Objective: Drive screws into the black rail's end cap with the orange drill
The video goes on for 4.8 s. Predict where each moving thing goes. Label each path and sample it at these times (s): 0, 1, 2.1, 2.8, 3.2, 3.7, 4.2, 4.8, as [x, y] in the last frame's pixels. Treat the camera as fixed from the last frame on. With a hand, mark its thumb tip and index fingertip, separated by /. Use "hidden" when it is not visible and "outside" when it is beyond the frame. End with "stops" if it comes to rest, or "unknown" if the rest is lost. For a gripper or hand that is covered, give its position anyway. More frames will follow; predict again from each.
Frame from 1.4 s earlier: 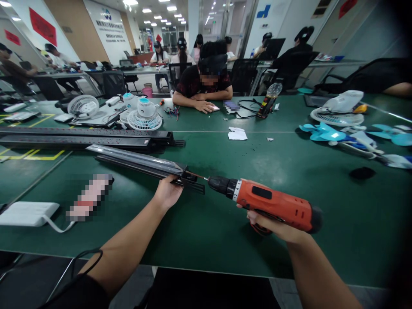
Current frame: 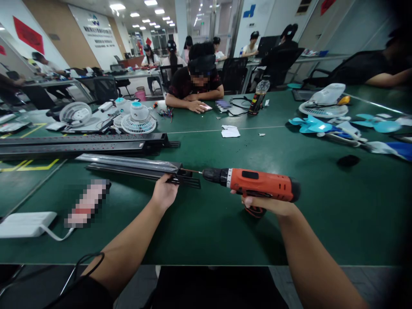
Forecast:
orange cordless drill: [255, 184] [257, 185] [260, 187] [261, 188] [261, 189] [263, 190] stops
left hand: [173, 173]/[172, 169] [175, 175]/[168, 175] [175, 177]/[172, 172] [177, 176]/[167, 182] stops
right hand: [242, 199]/[235, 190] [243, 199]/[235, 190] [245, 202]/[238, 197] [246, 203]/[239, 198] [246, 204]/[239, 197] [246, 205]/[241, 200] [246, 206]/[243, 202] [247, 207]/[244, 203]

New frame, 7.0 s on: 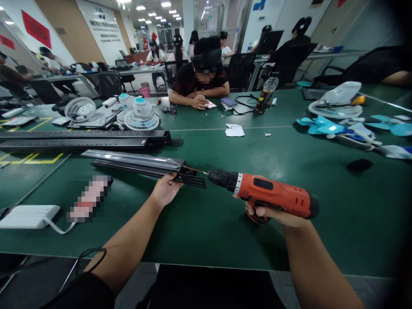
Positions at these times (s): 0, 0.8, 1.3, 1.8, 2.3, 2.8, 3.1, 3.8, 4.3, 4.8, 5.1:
orange cordless drill: [268, 192] [266, 195] [266, 192] [259, 189] [261, 192] [262, 191] stops
left hand: [177, 174]/[169, 179] [176, 175]/[172, 174] [176, 174]/[177, 171] stops
right hand: [254, 211]/[240, 196] [250, 209]/[242, 188] [245, 207]/[238, 194] [243, 203]/[234, 188] [248, 212]/[235, 182] [253, 214]/[236, 203] [254, 215]/[236, 196] [251, 213]/[236, 193] [252, 211]/[236, 199] [250, 213]/[234, 195] [252, 213]/[233, 192]

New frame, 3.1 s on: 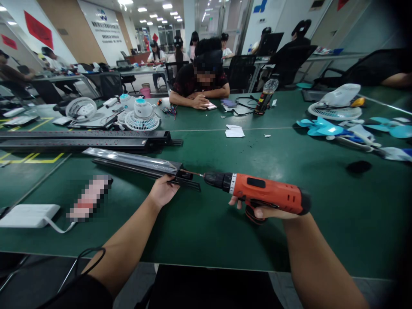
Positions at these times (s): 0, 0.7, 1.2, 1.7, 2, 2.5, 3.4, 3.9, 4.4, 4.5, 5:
right hand: [253, 215]/[235, 197] [251, 213]/[235, 194] [251, 212]/[235, 199] [249, 214]/[233, 195] [252, 213]/[233, 193] [268, 225]/[238, 200] [244, 206]/[236, 199] [246, 207]/[235, 199] [253, 215]/[236, 200] [252, 214]/[236, 199] [248, 211]/[236, 200]

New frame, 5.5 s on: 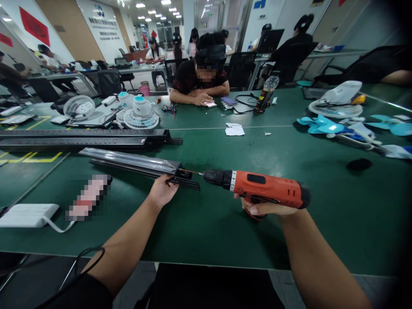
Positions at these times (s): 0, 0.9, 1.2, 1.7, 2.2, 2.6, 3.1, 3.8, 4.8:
left hand: [174, 175]/[173, 169] [174, 174]/[173, 168] [174, 175]/[173, 168] [174, 176]/[172, 169] [174, 175]/[171, 171] [174, 176]/[171, 171] [174, 176]/[166, 176] [174, 176]/[168, 173] [174, 175]/[168, 172]
right hand: [251, 211]/[244, 202] [247, 212]/[241, 203] [244, 206]/[241, 202] [244, 208]/[241, 204] [244, 209]/[244, 207] [244, 208]/[246, 208] [243, 206]/[241, 204] stops

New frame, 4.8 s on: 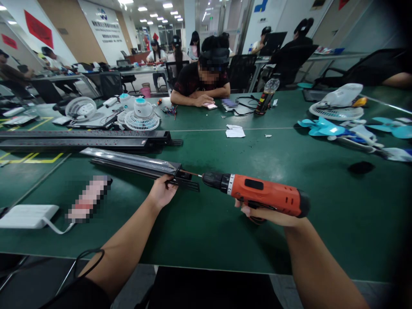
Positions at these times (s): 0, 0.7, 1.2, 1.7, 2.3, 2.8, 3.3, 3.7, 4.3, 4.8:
orange cordless drill: [259, 192] [259, 193] [259, 193] [259, 194] [254, 203] [255, 205] [253, 210] stops
left hand: [174, 177]/[168, 174] [174, 177]/[171, 173] [174, 177]/[170, 173] [174, 178]/[168, 175] [174, 178]/[170, 175] [175, 176]/[177, 170] stops
right hand: [241, 208]/[237, 204] [242, 210]/[244, 212] [242, 210]/[245, 210] [241, 210]/[245, 211] [240, 225]/[242, 214] [238, 227]/[240, 211] unknown

